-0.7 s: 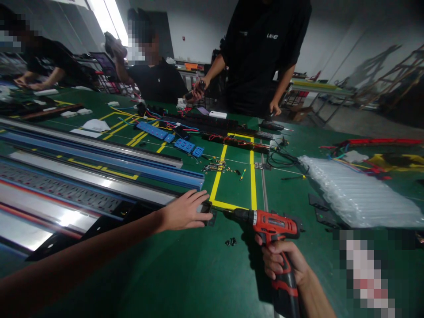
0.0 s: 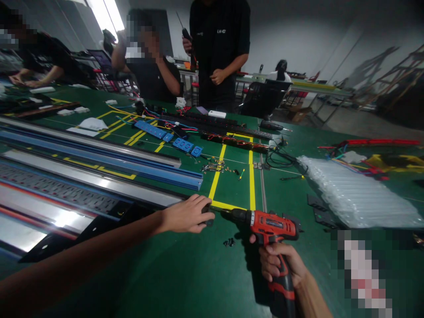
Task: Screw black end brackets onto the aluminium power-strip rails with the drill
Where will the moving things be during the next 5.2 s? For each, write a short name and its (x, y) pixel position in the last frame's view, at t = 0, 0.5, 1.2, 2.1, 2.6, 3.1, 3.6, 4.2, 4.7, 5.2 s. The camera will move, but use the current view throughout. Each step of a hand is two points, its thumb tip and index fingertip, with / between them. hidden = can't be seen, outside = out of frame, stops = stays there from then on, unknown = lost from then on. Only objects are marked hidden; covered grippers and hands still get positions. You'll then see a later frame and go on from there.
red and black cordless drill: (271, 236) (271, 237) (270, 238) (270, 239) (271, 241) (275, 241) (277, 243) (297, 250) stops
silver and black aluminium rail: (101, 181) (100, 182) (101, 181) (101, 182) (102, 182) (103, 183) (102, 182) (84, 186) (84, 186) (79, 189)
black end bracket: (208, 214) (208, 215) (208, 214) (208, 214) (207, 214) (209, 215) (209, 215) hidden hidden (217, 220)
left hand: (204, 225)/(212, 217) (204, 225)/(212, 216) (204, 225)/(212, 216) (205, 224)/(212, 217) (204, 224)/(211, 217) (206, 225)/(212, 215) (211, 218)/(208, 217) (216, 235)/(222, 230) (223, 241)/(234, 234) (213, 219)/(220, 209)
right hand: (267, 250)/(258, 241) (266, 231)/(256, 243) (264, 232)/(249, 243) (265, 247)/(260, 250) (268, 247)/(264, 251) (268, 255)/(261, 248) (272, 245)/(275, 263) (290, 252)/(295, 279) (291, 253)/(296, 275) (289, 253)/(295, 273)

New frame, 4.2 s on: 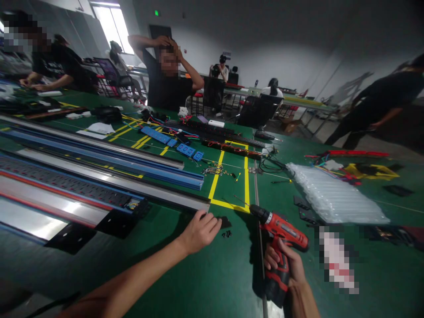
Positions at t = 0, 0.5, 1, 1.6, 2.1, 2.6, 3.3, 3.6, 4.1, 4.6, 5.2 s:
red and black cordless drill: (282, 237) (282, 237) (281, 236) (281, 237) (280, 238) (283, 238) (281, 244) (271, 246) stops
black end bracket: hidden hidden (217, 212) (210, 209) stops
left hand: (216, 226)/(221, 222) (221, 232)/(231, 226) (214, 213)/(219, 205) (207, 209)/(209, 201) (216, 221)/(218, 212) (227, 227)/(233, 228) (210, 203)/(209, 201) (210, 199)/(209, 199) (213, 202)/(212, 201) (214, 204)/(212, 202) (219, 207)/(216, 194)
right hand: (277, 238)/(280, 260) (277, 239)/(280, 257) (275, 240)/(280, 255) (274, 241)/(278, 257) (273, 244)/(268, 243) (276, 248)/(268, 239) (276, 262)/(265, 247) (267, 269)/(254, 256) (267, 271)/(256, 258) stops

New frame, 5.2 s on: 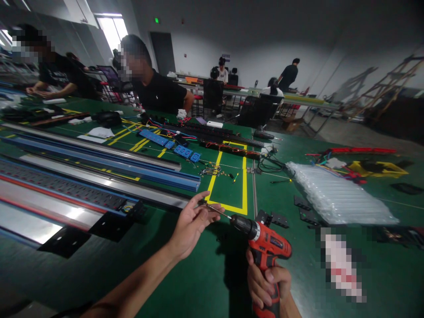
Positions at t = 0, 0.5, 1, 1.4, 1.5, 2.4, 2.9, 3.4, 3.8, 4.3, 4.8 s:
red and black cordless drill: (266, 249) (266, 252) (259, 257) (265, 262) (265, 261) (282, 242) (274, 231) (268, 236) (263, 235) stops
small black screw: (204, 204) (202, 209) (205, 208) (207, 203) (206, 202) (236, 186) (231, 185) (211, 200) (208, 207) stops
left hand: (211, 208)/(210, 195) (245, 231)/(244, 219) (235, 227)/(235, 221) (244, 230)/(243, 222) (245, 228)/(243, 221) (210, 227)/(212, 208) (203, 223)/(209, 206) (202, 222)/(206, 206) stops
right hand: (265, 276)/(252, 261) (262, 266)/(257, 282) (252, 258)/(246, 263) (258, 267)/(254, 276) (261, 269)/(254, 273) (275, 259)/(266, 243) (268, 242)/(260, 231) (263, 250)/(255, 239) (259, 251)/(250, 240) (258, 247)/(249, 237) (257, 247)/(249, 238)

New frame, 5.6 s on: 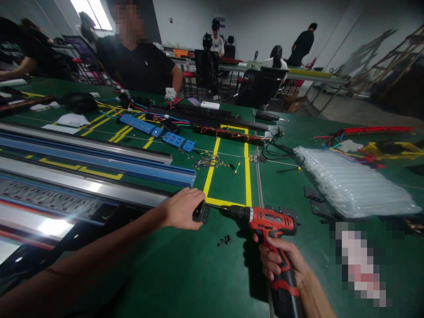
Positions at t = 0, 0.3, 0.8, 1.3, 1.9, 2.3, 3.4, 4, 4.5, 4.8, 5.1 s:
silver and black aluminium rail: (86, 184) (84, 184) (83, 184) (83, 184) (83, 184) (81, 185) (78, 187) (78, 186) stops

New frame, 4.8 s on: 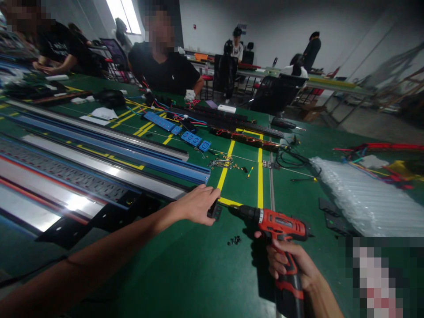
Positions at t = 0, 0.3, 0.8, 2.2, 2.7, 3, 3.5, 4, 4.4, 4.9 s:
red and black cordless drill: (280, 236) (280, 235) (278, 235) (301, 244) (302, 251) (295, 251) (282, 259) (279, 261) stops
silver and black aluminium rail: (113, 172) (114, 171) (116, 170) (101, 178) stops
small black screw: hidden hidden hidden hidden hidden hidden (202, 211) (200, 217) (200, 217) (197, 225)
left hand: (214, 219)/(217, 202) (214, 219)/(216, 203) (212, 216)/(213, 202) (230, 253)/(232, 244) (222, 256)/(225, 262) (221, 258)/(228, 258) (197, 212)/(196, 210) (200, 217)/(198, 216) (201, 217)/(199, 215) (214, 231)/(216, 221)
right hand: (274, 244)/(263, 239) (275, 242)/(267, 243) (269, 241)/(264, 244) (290, 256)/(282, 240) (289, 262)/(280, 247) (283, 265)/(274, 250) (275, 282)/(259, 261) (273, 290)/(253, 265) (272, 290)/(251, 261) (276, 293)/(254, 266)

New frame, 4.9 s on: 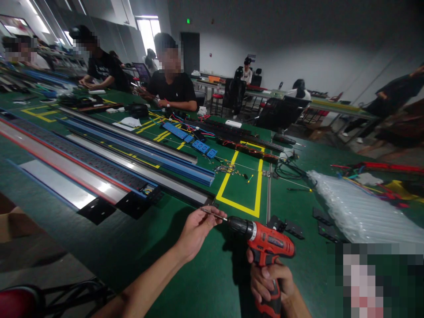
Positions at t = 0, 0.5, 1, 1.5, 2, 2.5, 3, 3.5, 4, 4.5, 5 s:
red and black cordless drill: (268, 249) (278, 245) (281, 263) (274, 257) (271, 255) (272, 255) (270, 253) (267, 247) (269, 248) stops
small black screw: (202, 209) (215, 205) (213, 212) (210, 213) (209, 212) (209, 212) (209, 212) (211, 210) hidden hidden hidden
left hand: (215, 214)/(217, 209) (202, 230)/(203, 197) (199, 216)/(216, 198) (205, 214)/(217, 204) (206, 213)/(216, 204) (206, 213)/(216, 204) (206, 212)/(216, 204) (206, 212)/(216, 204) (207, 216)/(218, 205) (211, 212)/(213, 211) (210, 212)/(213, 212)
right hand: (263, 273)/(246, 252) (273, 267)/(262, 253) (274, 283)/(263, 266) (266, 275)/(257, 260) (265, 274)/(256, 258) (264, 273)/(255, 258) (263, 271)/(254, 257) (260, 263)/(253, 250) (263, 266)/(255, 252) stops

